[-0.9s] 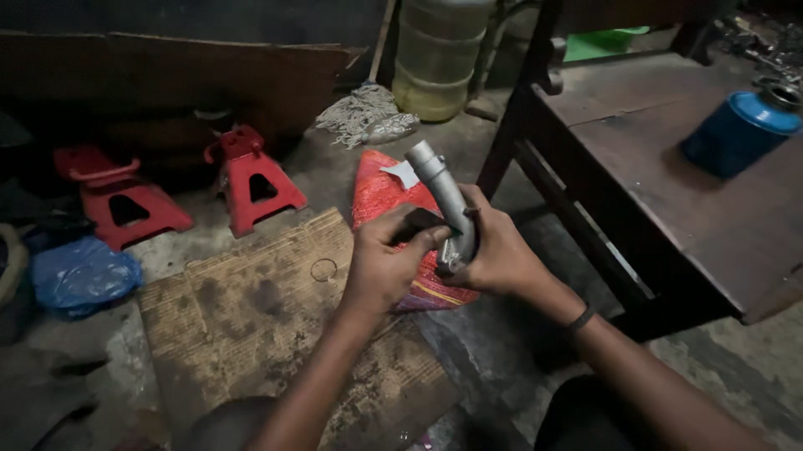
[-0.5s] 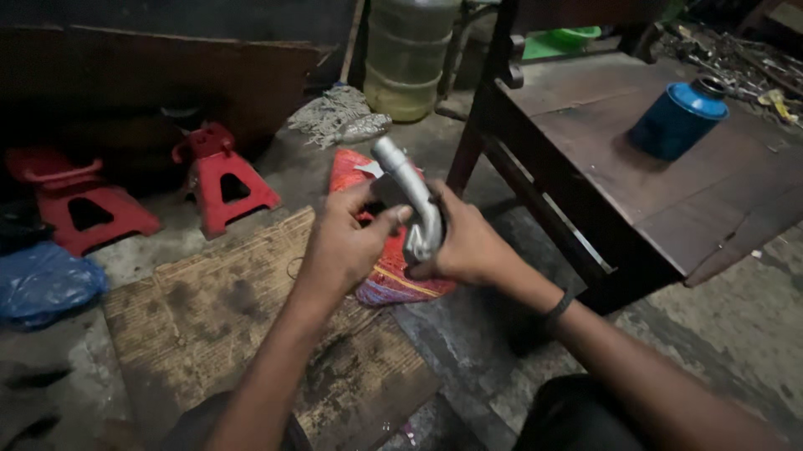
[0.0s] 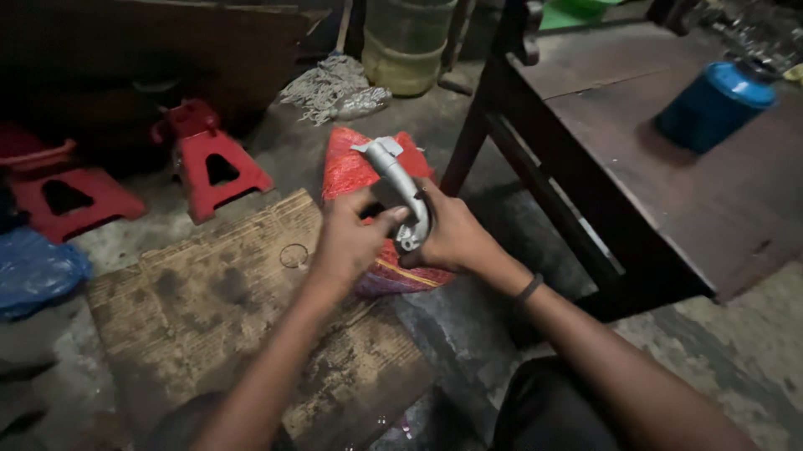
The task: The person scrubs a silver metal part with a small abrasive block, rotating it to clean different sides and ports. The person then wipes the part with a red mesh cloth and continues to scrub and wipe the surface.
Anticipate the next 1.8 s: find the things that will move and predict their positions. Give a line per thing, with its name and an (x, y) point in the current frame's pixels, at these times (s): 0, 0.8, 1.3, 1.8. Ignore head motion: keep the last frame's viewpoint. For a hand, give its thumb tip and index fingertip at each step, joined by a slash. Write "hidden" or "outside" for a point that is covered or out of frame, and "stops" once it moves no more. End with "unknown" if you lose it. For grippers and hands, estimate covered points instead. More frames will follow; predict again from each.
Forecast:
curved silver metal pipe: (405, 190) (413, 206) (421, 193) (437, 251)
small dark abrasive block: (384, 198) (402, 219) (375, 261) hidden
left hand: (403, 213)/(404, 196) (414, 229)/(415, 212) (398, 268)/(397, 267) outside
right hand: (400, 257)/(406, 182) (402, 256)/(414, 191) (410, 242)/(424, 177) (428, 301)/(418, 243)

